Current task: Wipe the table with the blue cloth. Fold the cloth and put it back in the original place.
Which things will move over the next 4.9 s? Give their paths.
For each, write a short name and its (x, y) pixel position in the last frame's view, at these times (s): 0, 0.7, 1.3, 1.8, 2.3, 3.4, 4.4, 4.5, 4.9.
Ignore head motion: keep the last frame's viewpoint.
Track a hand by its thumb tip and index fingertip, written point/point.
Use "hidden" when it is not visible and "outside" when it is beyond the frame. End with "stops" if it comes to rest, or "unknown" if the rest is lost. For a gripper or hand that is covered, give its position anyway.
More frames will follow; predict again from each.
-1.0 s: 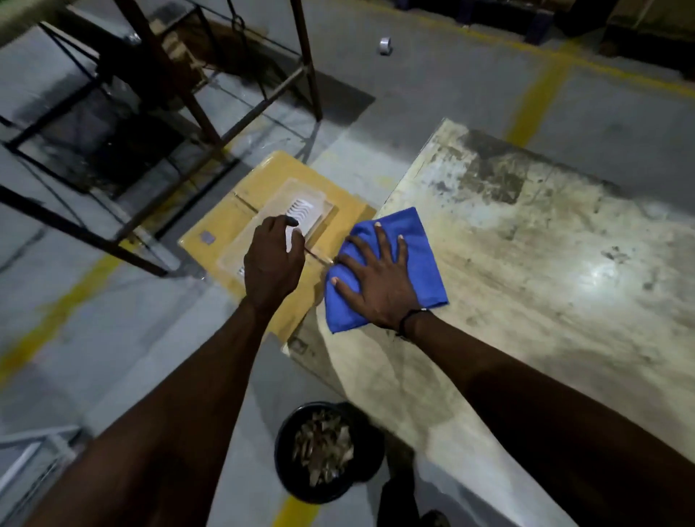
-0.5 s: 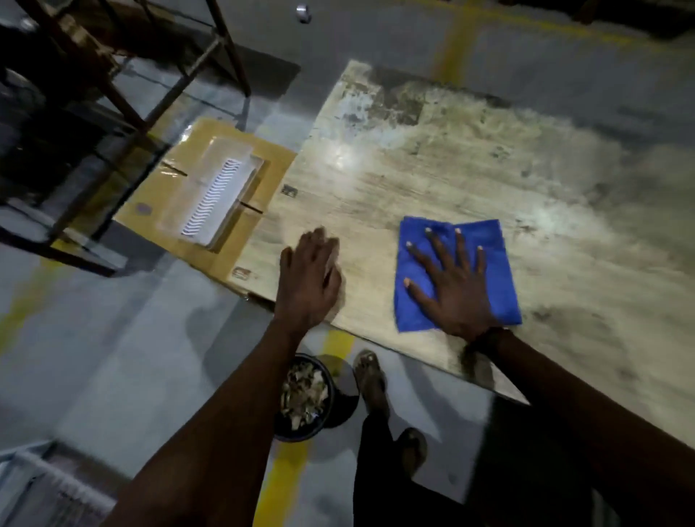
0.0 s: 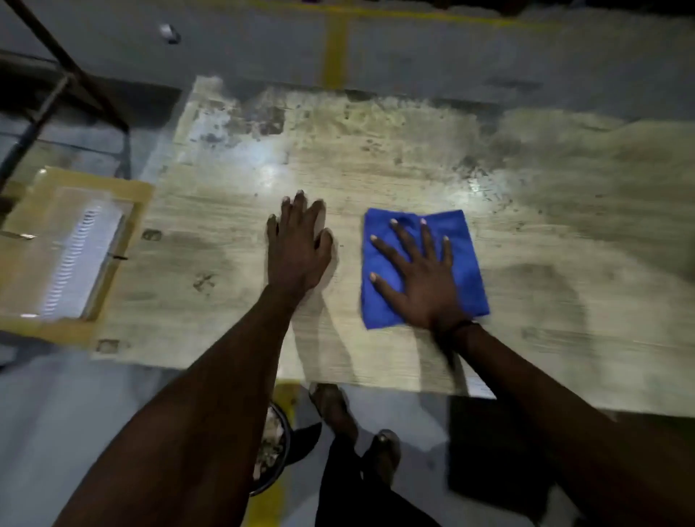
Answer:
blue cloth: (422, 267) (433, 264) (430, 268) (468, 232) outside hidden hidden hidden hidden
left hand: (324, 233)/(316, 205) (353, 221)/(346, 191) (405, 229)/(400, 211) (419, 206)/(424, 183) outside unknown
right hand: (375, 275)/(381, 238) (386, 271)/(394, 232) (464, 237)/(466, 227) (517, 190)/(517, 183) outside unknown

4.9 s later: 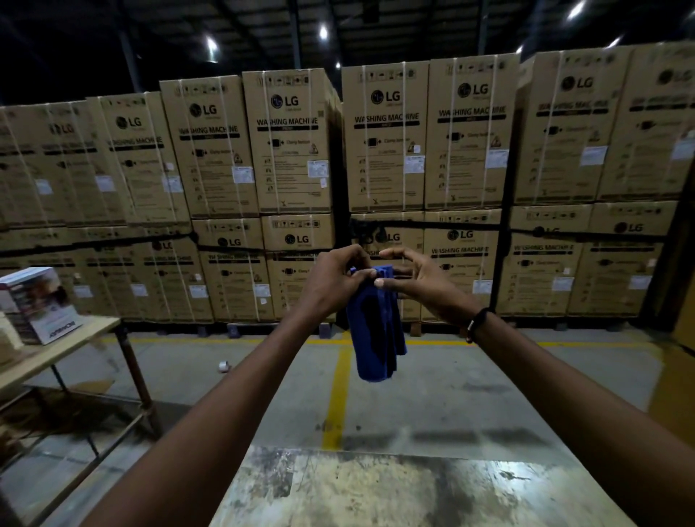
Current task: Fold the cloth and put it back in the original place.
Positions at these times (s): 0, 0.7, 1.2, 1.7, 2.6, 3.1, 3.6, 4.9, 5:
blue cloth: (375, 323) (359, 319) (344, 319) (333, 349) outside outside outside outside outside
left hand: (372, 269)/(370, 269) (347, 284)/(342, 270) (340, 300)/(321, 290) (329, 336)/(325, 319) outside outside outside outside outside
right hand: (378, 284)/(380, 255) (369, 293)/(364, 270) (353, 300)/(359, 284) (346, 322)/(341, 315) outside outside outside outside outside

